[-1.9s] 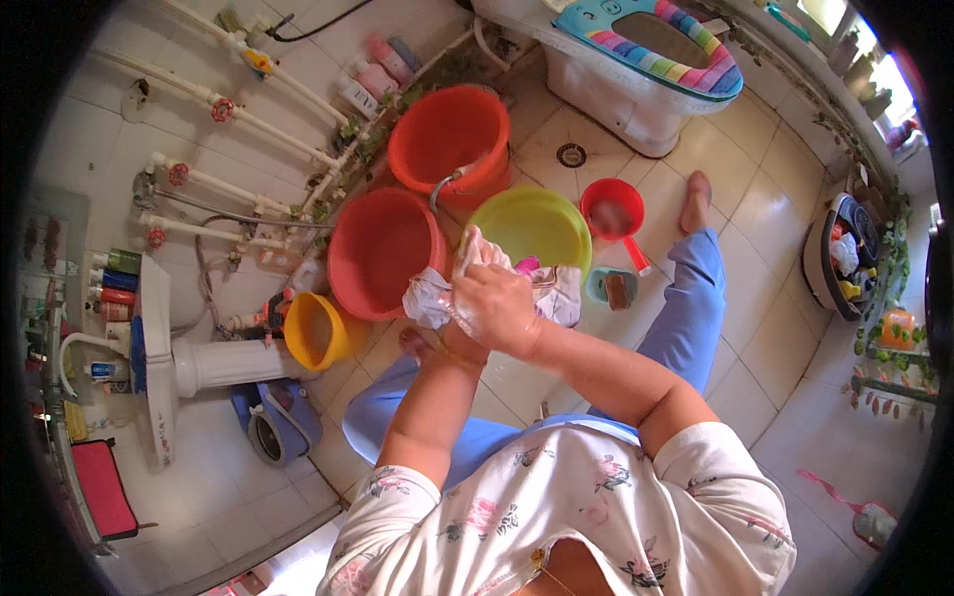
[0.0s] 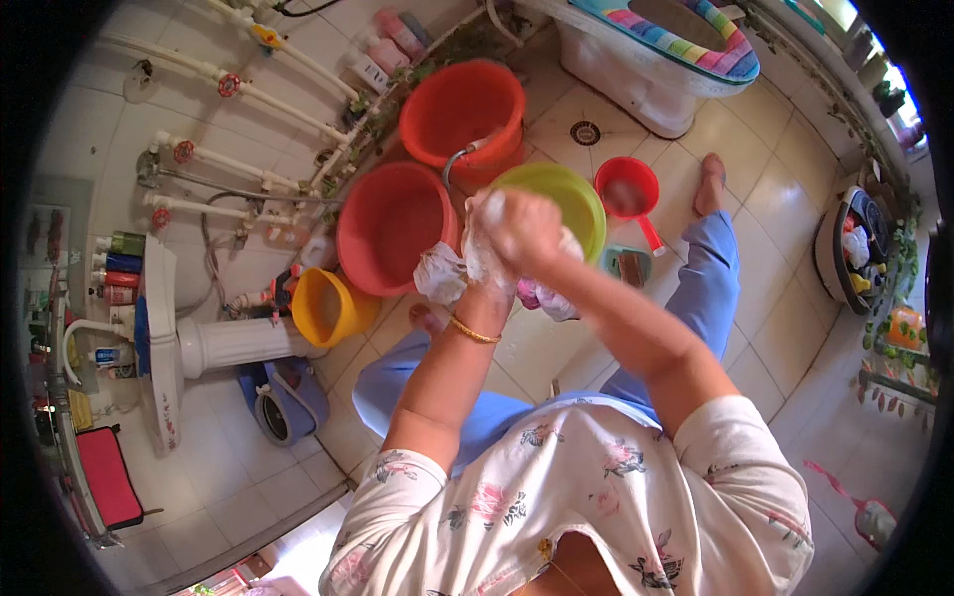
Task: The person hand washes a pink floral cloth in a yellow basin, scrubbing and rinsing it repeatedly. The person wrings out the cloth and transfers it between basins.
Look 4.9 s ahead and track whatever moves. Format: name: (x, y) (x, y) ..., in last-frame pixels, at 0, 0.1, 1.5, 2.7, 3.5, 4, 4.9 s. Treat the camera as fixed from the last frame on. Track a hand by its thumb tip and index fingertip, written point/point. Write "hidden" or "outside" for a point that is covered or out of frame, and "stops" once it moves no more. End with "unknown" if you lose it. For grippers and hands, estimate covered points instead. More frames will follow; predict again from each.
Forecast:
pink and cream floral cloth: (519, 265) (506, 253) (540, 253) (525, 273) (530, 259) (518, 262) (507, 245)
left hand: (470, 203)/(494, 215) (469, 203)/(494, 217) (501, 224)/(510, 221) (466, 202)/(493, 209) (471, 202)/(497, 192) (465, 200)/(490, 210) (471, 208)/(486, 197)
right hand: (479, 230)/(485, 216) (468, 228)/(482, 235) (501, 174)/(514, 195) (500, 227)/(514, 207) (464, 214)/(486, 219) (485, 207)/(501, 209) (464, 230)/(480, 219)

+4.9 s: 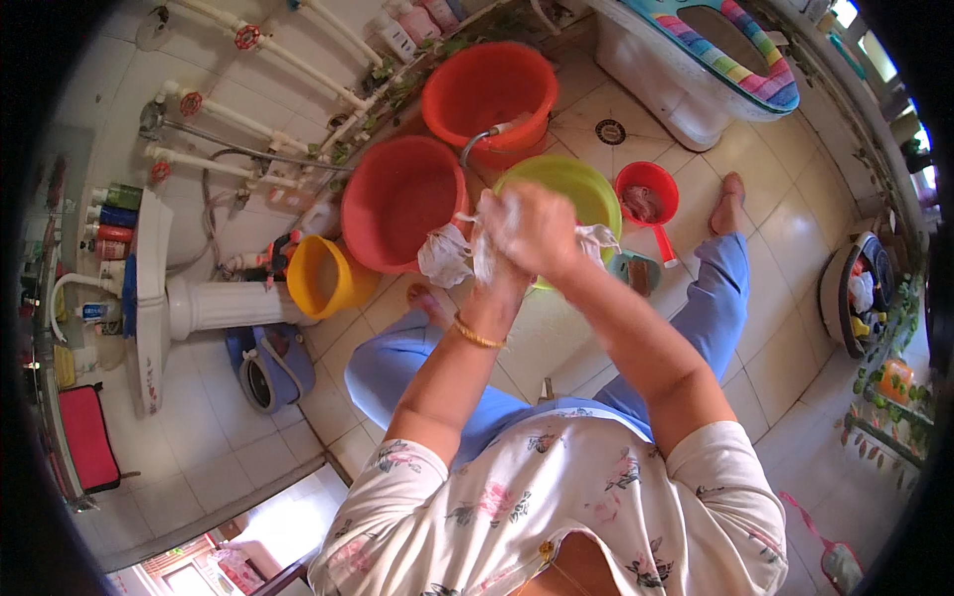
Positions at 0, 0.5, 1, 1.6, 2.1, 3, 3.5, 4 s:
pink and cream floral cloth: (525, 238) (535, 245) (511, 223) (564, 246) (517, 221) (533, 230) (512, 218) (536, 242)
left hand: (492, 194)/(508, 184) (461, 181)/(483, 217) (449, 186)/(459, 172) (480, 182)/(506, 191) (478, 208)/(483, 197) (543, 202)/(540, 189) (424, 195)/(462, 178) (501, 206)/(522, 203)
right hand: (483, 217)/(500, 208) (498, 198)/(515, 202) (577, 213)/(580, 203) (470, 228)/(486, 211) (542, 210)/(539, 190) (498, 170)/(511, 169) (548, 207)/(541, 199) (492, 236)/(502, 217)

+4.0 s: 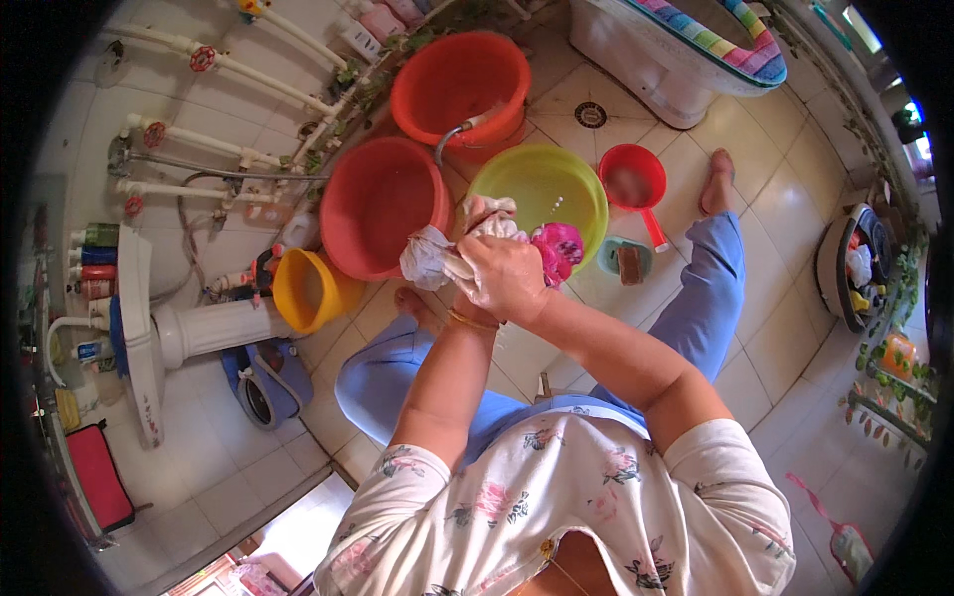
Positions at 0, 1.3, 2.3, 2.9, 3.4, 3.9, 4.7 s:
pink and cream floral cloth: (519, 243) (537, 226) (494, 235) (528, 235) (510, 250) (511, 238) (512, 229)
left hand: (480, 207)/(502, 203) (490, 231)/(522, 222) (509, 220)/(520, 210) (536, 215)/(549, 205) (525, 214)/(529, 215) (523, 215)/(534, 205) (535, 231)/(545, 220)
right hand: (472, 241)/(480, 221) (535, 219)/(521, 192) (531, 254)/(535, 235) (558, 211)/(564, 197) (534, 255)/(534, 244) (564, 249)/(552, 225) (541, 276)/(537, 262)

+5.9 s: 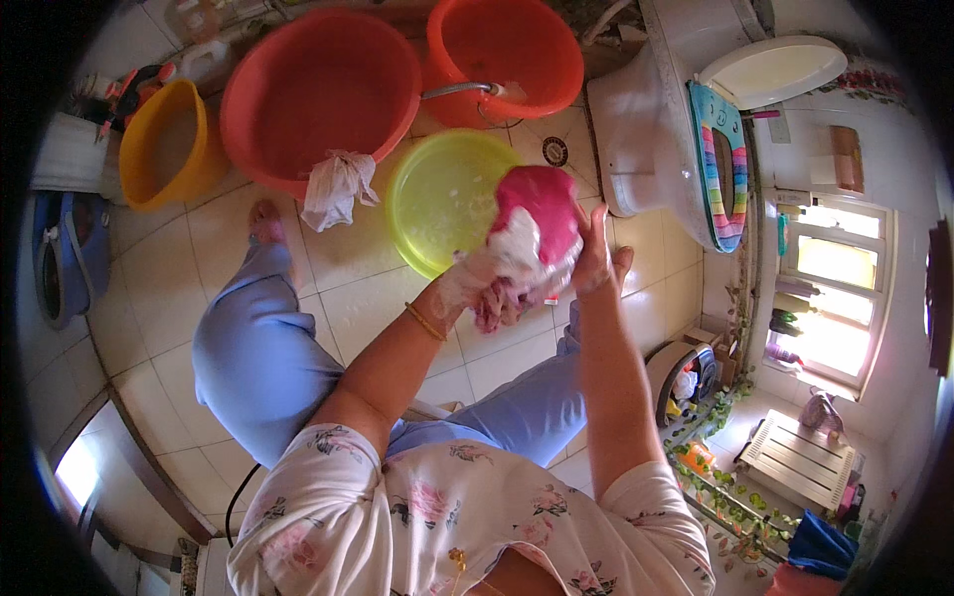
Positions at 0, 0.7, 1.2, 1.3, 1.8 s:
pink and cream floral cloth: (528, 238) (496, 248) (475, 259) (465, 251) (467, 241)
left hand: (526, 265)/(536, 259) (475, 225)/(513, 226) (472, 230)/(491, 232) (467, 235)/(488, 237) (483, 237)/(502, 231)
right hand: (600, 202)/(556, 197) (499, 306)/(512, 280) (481, 288)/(487, 253) (463, 293)/(476, 266) (475, 264)/(486, 250)

